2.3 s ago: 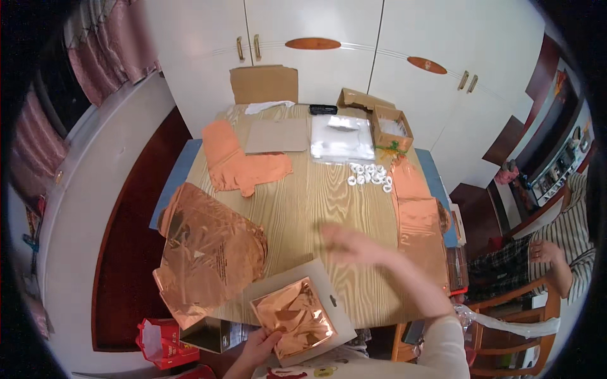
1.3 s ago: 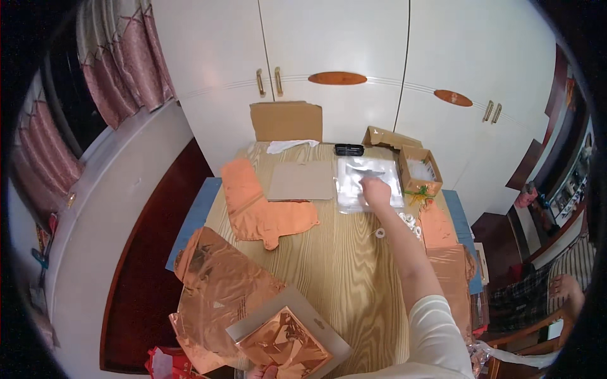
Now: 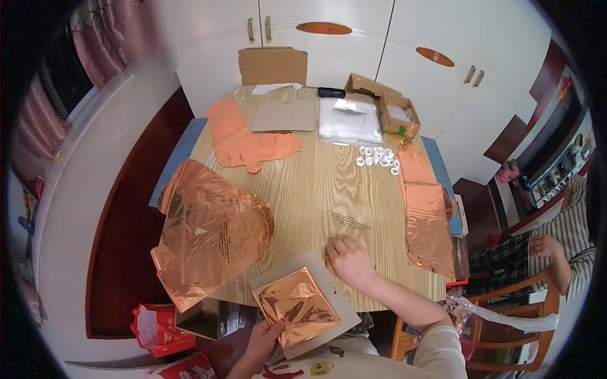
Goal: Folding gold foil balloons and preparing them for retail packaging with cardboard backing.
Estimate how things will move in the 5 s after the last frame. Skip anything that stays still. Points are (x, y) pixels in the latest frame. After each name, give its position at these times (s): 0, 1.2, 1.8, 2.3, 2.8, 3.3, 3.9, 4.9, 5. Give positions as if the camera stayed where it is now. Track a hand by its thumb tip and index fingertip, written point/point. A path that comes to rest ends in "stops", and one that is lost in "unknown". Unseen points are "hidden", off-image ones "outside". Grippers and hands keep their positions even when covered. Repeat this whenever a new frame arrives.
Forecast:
cardboard backing card with folded rose-gold foil balloon: (301, 305) (301, 296) (306, 295) (297, 295) (297, 294) (299, 294) (301, 293) (308, 294) (307, 295)
clear plastic bag with printed warning: (347, 229) (351, 246) (361, 252) (350, 247) (348, 251) (349, 254) (346, 260) (329, 266) (328, 268)
left hand: (280, 322)/(287, 320) (283, 315)/(290, 312) (290, 316)/(296, 314) (285, 315)/(293, 317) (289, 316)/(296, 315) (290, 316)/(298, 317) (295, 316)/(302, 318) (305, 320)/(310, 315) (307, 321)/(310, 316)
right hand: (331, 255)/(332, 247) (334, 269)/(335, 264) (348, 279)/(350, 274) (351, 289)/(350, 279) (345, 285)/(343, 274) (344, 285)/(342, 279) (345, 299)/(344, 293) (322, 295)/(320, 290) (320, 296)/(318, 291)

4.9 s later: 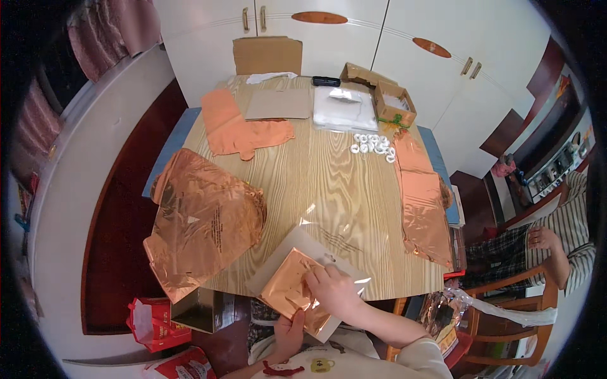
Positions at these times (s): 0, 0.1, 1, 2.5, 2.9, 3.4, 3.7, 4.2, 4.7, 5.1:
cardboard backing card with folded rose-gold foil balloon: (302, 283) (301, 285) (310, 280) (321, 268) (320, 265) (319, 255) (321, 243) (318, 224) (327, 226) (326, 233)
clear plastic bag with printed warning: (322, 252) (322, 254) (317, 265) (320, 268) (320, 266) (319, 256) (321, 243) (318, 224) (327, 226) (326, 233)
small white ribbon coil: (391, 158) (391, 158) (391, 158) (391, 158) (391, 158) (391, 158) (391, 158) (391, 158) (389, 166) (325, 254)
left hand: (300, 311)/(304, 306) (301, 312)/(305, 307) (292, 317)/(294, 317) (308, 313)/(312, 313) (298, 329)/(295, 315) (290, 293)/(295, 278) (293, 274)/(300, 257) (279, 247)/(284, 234) (282, 233)/(282, 226) (281, 252)/(289, 239)
right hand: (316, 284)/(315, 279) (314, 286)/(312, 281) (318, 303)/(316, 293) (322, 312)/(317, 292) (336, 309)/(333, 289) (349, 295)/(337, 282) (350, 280)/(342, 264) (366, 233)/(362, 222) (392, 171)/(393, 169) (340, 268)/(335, 258)

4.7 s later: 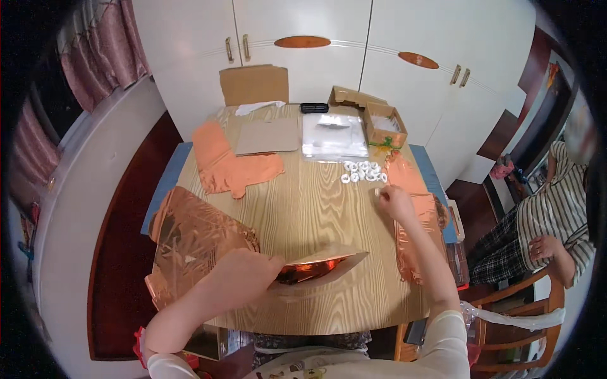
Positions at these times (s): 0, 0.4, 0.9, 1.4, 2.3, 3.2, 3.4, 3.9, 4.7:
cardboard backing card with folded rose-gold foil balloon: (313, 267) (313, 274) (307, 284) (300, 270) (301, 275) (300, 271) stops
clear plastic bag with printed warning: (313, 267) (313, 274) (307, 284) (300, 272) (301, 275) (300, 271) stops
small white ribbon coil: (378, 192) (306, 301) hidden hidden hidden hidden hidden hidden hidden
thin translucent straw: hidden hidden hidden hidden (313, 166) (335, 308) (337, 308) (337, 305) hidden
left hand: (269, 276)/(269, 270) (271, 294)/(278, 282) (280, 308)/(282, 297) (291, 313)/(287, 299) (317, 308)/(318, 281) (325, 307)/(332, 279) unknown
right hand: (382, 196)/(383, 194) (327, 307)/(321, 298) (323, 335)/(324, 323) (333, 188)/(334, 185) (319, 168)/(320, 167) (352, 326)/(346, 317) (356, 328)/(351, 319) (361, 316)/(356, 309) (344, 296)/(342, 283)

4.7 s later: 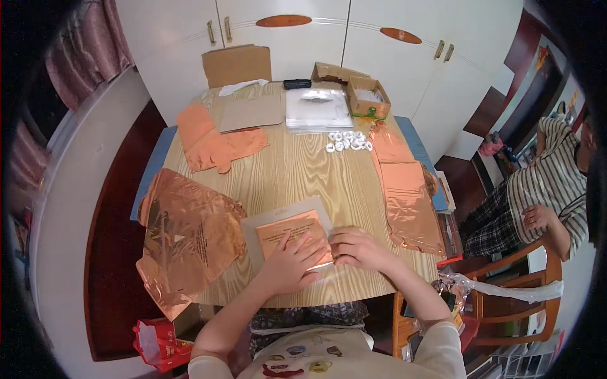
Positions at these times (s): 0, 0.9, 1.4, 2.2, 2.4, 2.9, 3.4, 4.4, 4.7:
cardboard backing card with folded rose-gold foil balloon: (289, 239) (297, 245) (299, 245) (302, 252) (306, 256) (304, 260) (307, 266) (305, 264) (291, 269)
clear plastic bag with printed warning: (289, 239) (297, 245) (299, 245) (302, 252) (306, 256) (304, 260) (307, 266) (305, 264) (291, 269)
left hand: (317, 276)/(324, 249) (277, 282)/(278, 259) (276, 280)/(280, 258) (275, 283)/(281, 262) (275, 286)/(281, 267) (272, 313)/(277, 295) (272, 301)/(270, 301) (304, 312)/(297, 286) (282, 316)/(275, 292)
right hand: (337, 265)/(335, 252) (341, 275)/(328, 267) (280, 306)/(279, 300) (416, 254)/(411, 260) (421, 265)/(425, 265) (353, 307)/(351, 284) (349, 289)/(357, 290) (355, 302)/(343, 286) (361, 291)/(360, 278)

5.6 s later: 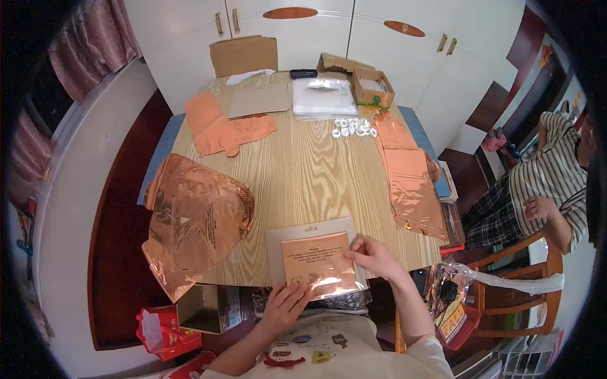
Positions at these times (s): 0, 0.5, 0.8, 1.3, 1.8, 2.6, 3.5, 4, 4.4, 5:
cardboard backing card with folded rose-gold foil balloon: (316, 261) (327, 258) (324, 235) (322, 234) (354, 253) (445, 229) hidden hidden hidden hidden
clear plastic bag with printed warning: (316, 261) (327, 258) (324, 235) (322, 234) (354, 253) (445, 229) hidden hidden hidden hidden
clear plastic bag with printed warning: (193, 223) (193, 223) (193, 223) (193, 223) (193, 223) (193, 223) (237, 224) (317, 223) (304, 194) (339, 190)
large flat rose-gold foil balloon: (196, 220) (196, 220) (196, 220) (196, 220) (196, 220) (196, 220) (207, 226) (213, 219) (209, 219) (208, 216)
left hand: (301, 303)/(308, 293) (301, 298)/(309, 290) (280, 264)/(242, 225) (288, 239)/(274, 202) (308, 239)/(312, 230) (284, 256)/(291, 248) (283, 265)/(261, 233) (237, 266)/(215, 240) (217, 255)/(198, 230) (204, 241)/(195, 217)
right hand: (346, 257)/(356, 247) (368, 236)/(362, 233) (368, 241)/(367, 232) (361, 239)/(363, 230) (400, 251)/(397, 249) (450, 243)/(445, 248) (295, 267)/(289, 245) (323, 244)/(330, 228) (320, 224)/(319, 202) (326, 218)/(323, 192)

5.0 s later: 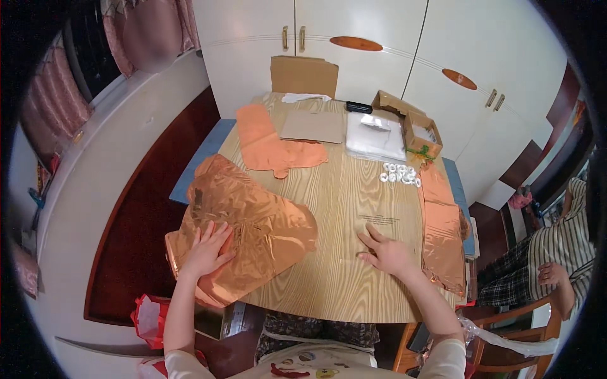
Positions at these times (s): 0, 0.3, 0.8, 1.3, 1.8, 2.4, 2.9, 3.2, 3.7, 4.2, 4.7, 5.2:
clear plastic bag with printed warning: (377, 234) (360, 233) stops
large flat rose-gold foil balloon: (242, 229) (241, 228) (231, 226) (240, 232) (245, 228) (243, 230) (239, 230) (237, 232) (238, 232) (224, 234) stops
open rectangular metal tin: (216, 320) (216, 320) (216, 320) (216, 320) (216, 320) (216, 320) (216, 320) (216, 320) (216, 320) (196, 312) (209, 321) (224, 323)
left hand: (233, 254)/(229, 228) (228, 242)/(231, 223) (182, 235)/(166, 219) (190, 244)/(176, 224) (280, 288)/(277, 271) (287, 282)/(284, 264) (298, 267)/(302, 252) (301, 263)/(299, 257) (169, 300)/(171, 300) (222, 313)/(221, 315) (248, 304)/(245, 306) (241, 315)/(240, 313)
right hand: (359, 258)/(361, 232) (331, 253)/(325, 235) (297, 254)/(291, 243) (310, 271)/(306, 254) (304, 335)/(298, 324) (330, 253)/(323, 247) (318, 219)/(309, 223) (315, 212)/(302, 209) (269, 302)/(248, 273) (260, 309)/(248, 291) (257, 308)/(244, 288) (264, 301)/(250, 278)

